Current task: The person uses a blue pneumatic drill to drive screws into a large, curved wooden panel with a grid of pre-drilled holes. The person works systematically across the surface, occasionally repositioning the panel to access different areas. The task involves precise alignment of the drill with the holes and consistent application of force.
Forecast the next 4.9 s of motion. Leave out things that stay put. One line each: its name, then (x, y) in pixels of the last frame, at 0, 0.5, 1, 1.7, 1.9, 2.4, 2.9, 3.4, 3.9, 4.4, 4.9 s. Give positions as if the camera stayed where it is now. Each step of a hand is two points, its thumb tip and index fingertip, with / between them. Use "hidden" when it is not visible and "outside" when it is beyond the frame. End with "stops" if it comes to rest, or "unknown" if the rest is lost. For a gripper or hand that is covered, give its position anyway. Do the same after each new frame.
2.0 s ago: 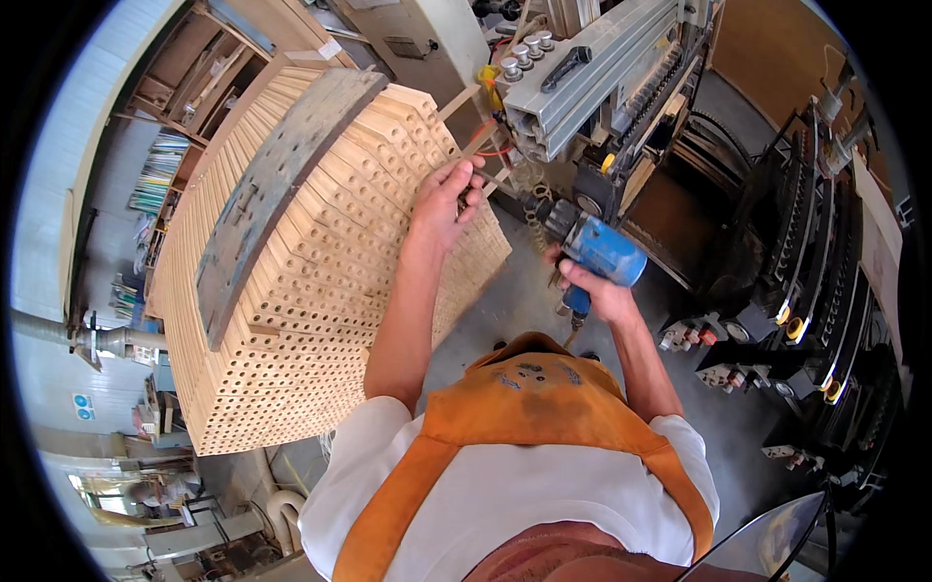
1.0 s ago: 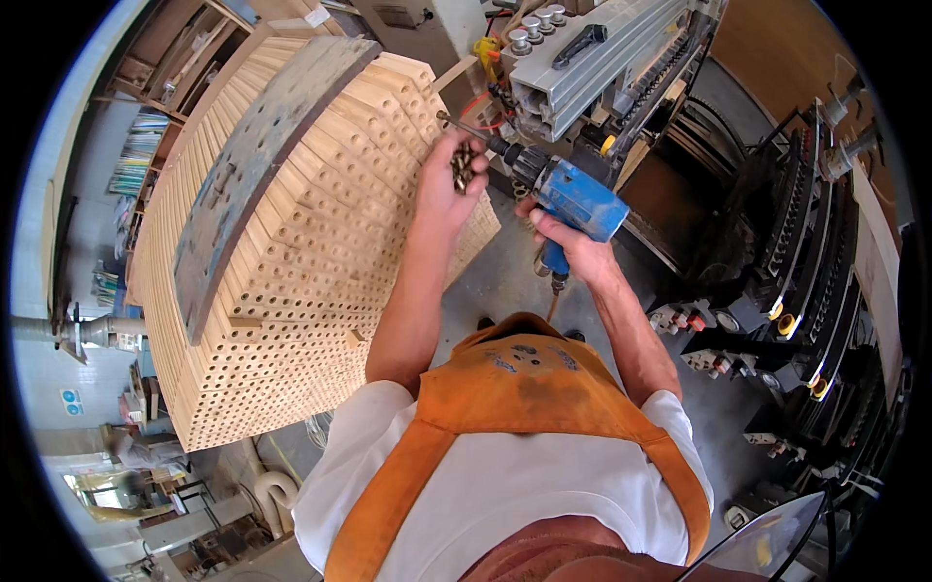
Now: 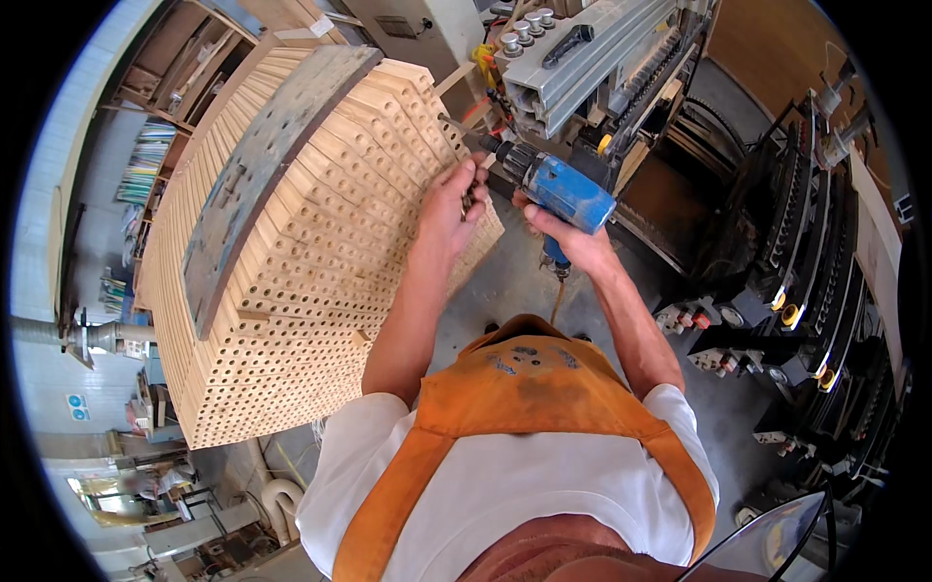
blue pneumatic drill: (565, 192) (605, 217) (576, 178) (562, 179) (562, 185) (571, 201) (601, 214) (572, 167) (563, 164) (574, 185) (610, 193)
handful of brass screws: (470, 196) (459, 172) (457, 148) (479, 214) (459, 192) (452, 157) (458, 160) (453, 144) (484, 201) (448, 153) (454, 155)
left hand: (468, 162)/(481, 160) (456, 134)/(472, 143) (440, 112)/(460, 103) (483, 185)/(496, 184) (455, 158)/(471, 156) (437, 117)/(451, 112) (452, 120)/(470, 127) (441, 104)/(459, 100) (489, 169)/(502, 163) (439, 109)/(455, 108) (445, 111)/(466, 120)
right hand: (528, 210)/(526, 191) (570, 235)/(563, 214) (533, 195)/(527, 185) (524, 199)/(521, 183) (526, 205)/(524, 180) (534, 217)/(534, 193) (562, 232)/(559, 213) (529, 181)/(524, 172) (524, 186)/(522, 169) (537, 207)/(539, 178) (571, 216)/(566, 193)

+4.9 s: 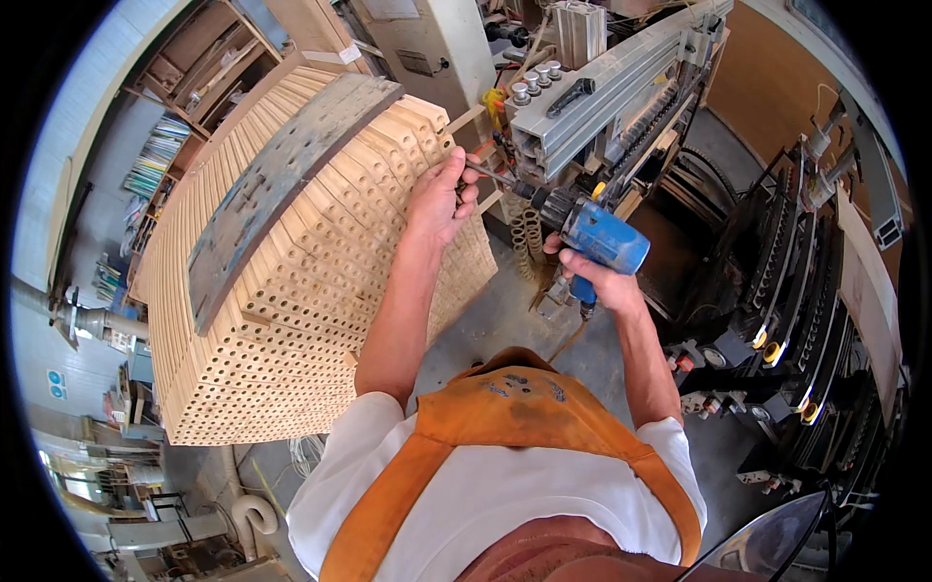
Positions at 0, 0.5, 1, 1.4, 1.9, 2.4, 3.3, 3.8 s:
blue pneumatic drill: (600, 234) (573, 208) (565, 184) (563, 184) (597, 225) (595, 275) (587, 290) (549, 277)
handful of brass screws: (460, 191) (451, 166) (453, 165) (451, 162) (450, 169) (453, 238) (464, 256) (458, 234)
left hand: (457, 149)/(474, 159) (443, 125)/(462, 118) (446, 127)/(454, 115) (443, 126)/(453, 113) (448, 133)/(465, 125) (459, 204)/(476, 200) (463, 221)/(481, 234) (452, 199)/(473, 199)
right hand: (563, 253)/(560, 233) (531, 219)/(529, 204) (529, 205)/(524, 193) (524, 205)/(522, 190) (555, 239)/(556, 217) (560, 288)/(560, 270) (557, 306)/(553, 292) (517, 287)/(517, 273)

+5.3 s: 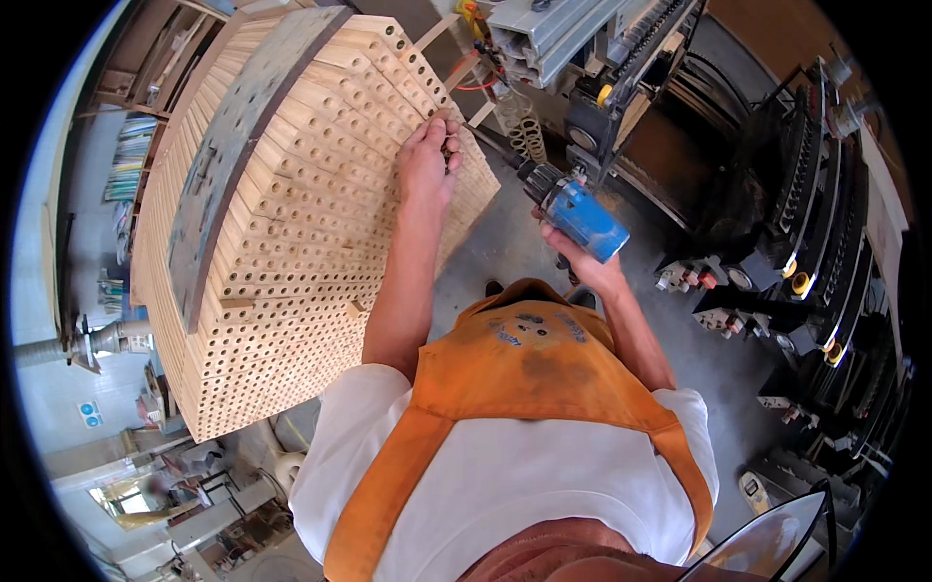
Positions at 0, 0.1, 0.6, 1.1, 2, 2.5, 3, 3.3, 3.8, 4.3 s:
blue pneumatic drill: (581, 218) (587, 219) (599, 224) (609, 229) (600, 231) (620, 235) (610, 236) (597, 248) (561, 186) (556, 185)
handful of brass screws: (446, 156) (439, 165) (417, 166) (338, 209) (357, 147) (408, 185) (446, 215) (455, 207) (438, 153) (474, 213)
left hand: (439, 122)/(450, 114) (437, 128)/(449, 121) (409, 130)/(422, 117) (326, 163)/(351, 143) (349, 100)/(368, 81) (363, 82)/(376, 73) (448, 174)/(464, 182) (458, 168)/(472, 177) (425, 112)/(446, 104) (476, 181)/(490, 185)
right hand: (545, 234)/(545, 211) (552, 232)/(550, 211) (569, 238)/(566, 220) (580, 240)/(576, 228) (575, 245)/(571, 233) (593, 249)/(592, 233) (578, 257)/(569, 234) (563, 267)/(559, 246) (523, 203)/(518, 193) (520, 206)/(513, 188)

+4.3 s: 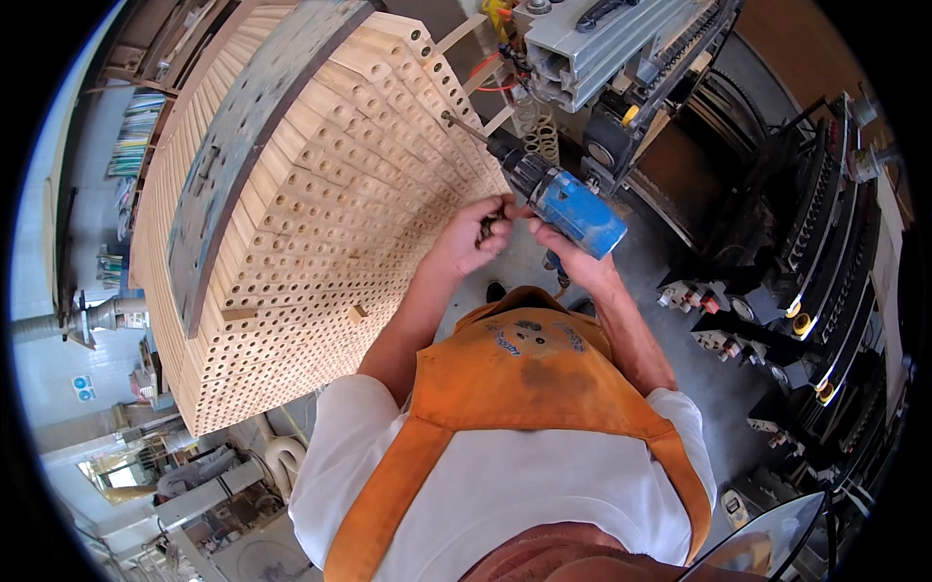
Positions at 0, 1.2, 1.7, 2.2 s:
blue pneumatic drill: (575, 211) (613, 234) (602, 241) (581, 201)
handful of brass screws: (486, 227) (448, 197) (460, 174) (474, 194)
left hand: (491, 194)/(506, 200) (446, 154)/(465, 160) (462, 131)/(480, 136) (476, 156)/(494, 154)
right hand: (536, 228)/(531, 209) (577, 256)/(569, 226) (560, 250)/(557, 228) (536, 216)/(532, 200)

